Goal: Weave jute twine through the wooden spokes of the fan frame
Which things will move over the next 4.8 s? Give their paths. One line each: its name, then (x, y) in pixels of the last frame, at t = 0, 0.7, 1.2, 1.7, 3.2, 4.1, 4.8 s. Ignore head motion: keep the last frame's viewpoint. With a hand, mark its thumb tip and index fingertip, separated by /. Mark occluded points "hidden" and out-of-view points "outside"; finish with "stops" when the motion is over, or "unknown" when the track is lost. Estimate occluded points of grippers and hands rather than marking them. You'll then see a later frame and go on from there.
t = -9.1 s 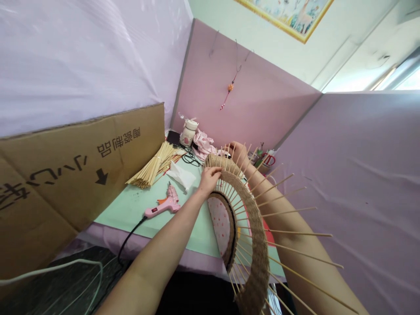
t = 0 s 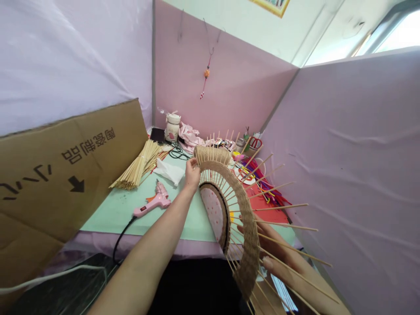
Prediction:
wooden-spoke fan frame with woven jute band: (234, 210) (243, 199) (245, 202) (245, 201) (244, 203) (253, 215) (257, 223)
jute twine strand: hidden hidden hidden hidden hidden (225, 159) (232, 142)
left hand: (199, 168)/(195, 160) (196, 161)/(194, 161) (203, 162)/(203, 158) (203, 161)/(203, 158) (209, 161)/(212, 154) (217, 167)/(227, 161) (213, 173)/(224, 168)
right hand: (266, 255)/(255, 219) (293, 240)/(270, 216) (301, 261)/(275, 237) unknown

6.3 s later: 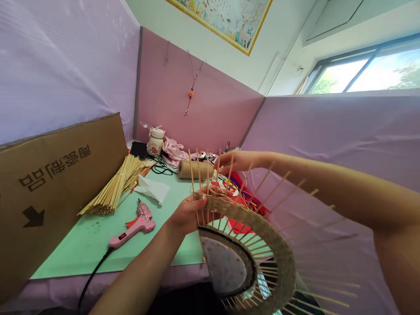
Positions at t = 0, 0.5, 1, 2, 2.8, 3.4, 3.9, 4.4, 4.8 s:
wooden-spoke fan frame with woven jute band: (247, 238) (230, 189) (226, 176) (231, 177) (234, 178) (230, 181) (228, 182) (223, 183) (223, 183)
jute twine strand: (216, 176) hidden hidden hidden (186, 189) (172, 182) (168, 180) (161, 181) (160, 181)
left hand: (207, 197)/(217, 191) (175, 162)/(180, 155) (171, 171)/(173, 165) (194, 188)/(190, 187) (181, 191)/(181, 192) (155, 187)/(161, 187) (143, 184)/(154, 182) (138, 185)/(148, 183) (138, 187)/(150, 185)
right hand: (221, 171)/(220, 170) (315, 232)/(295, 219) (214, 202)/(203, 194) (217, 193)/(216, 189) (221, 196)/(220, 191) (221, 198)/(221, 192) (219, 200)/(219, 194) (214, 199)/(214, 194) (214, 199)/(214, 194)

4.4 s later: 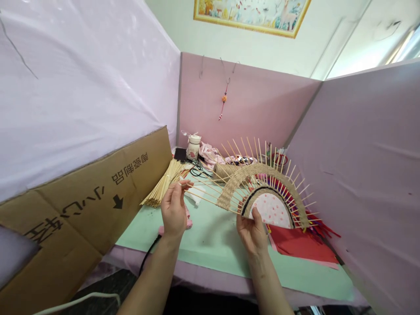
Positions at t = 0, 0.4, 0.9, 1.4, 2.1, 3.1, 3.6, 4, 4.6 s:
jute twine strand: (196, 182) (194, 182) (194, 183) (193, 189) (202, 195) hidden hidden hidden hidden
left hand: (177, 184)/(186, 183) (178, 186)/(186, 185) (177, 185)/(186, 187) (172, 188)/(178, 194) (215, 204)/(211, 215) (224, 208)/(221, 192) (225, 208)/(222, 193) (220, 210)/(218, 207) (214, 211)/(209, 214)
right hand: (251, 206)/(250, 200) (250, 206)/(250, 200) (249, 206)/(250, 200) (252, 207)/(253, 200) (255, 206)/(255, 199) (252, 215)/(249, 208) (252, 214)/(249, 207) (254, 213)/(252, 204) (249, 205)/(248, 200)

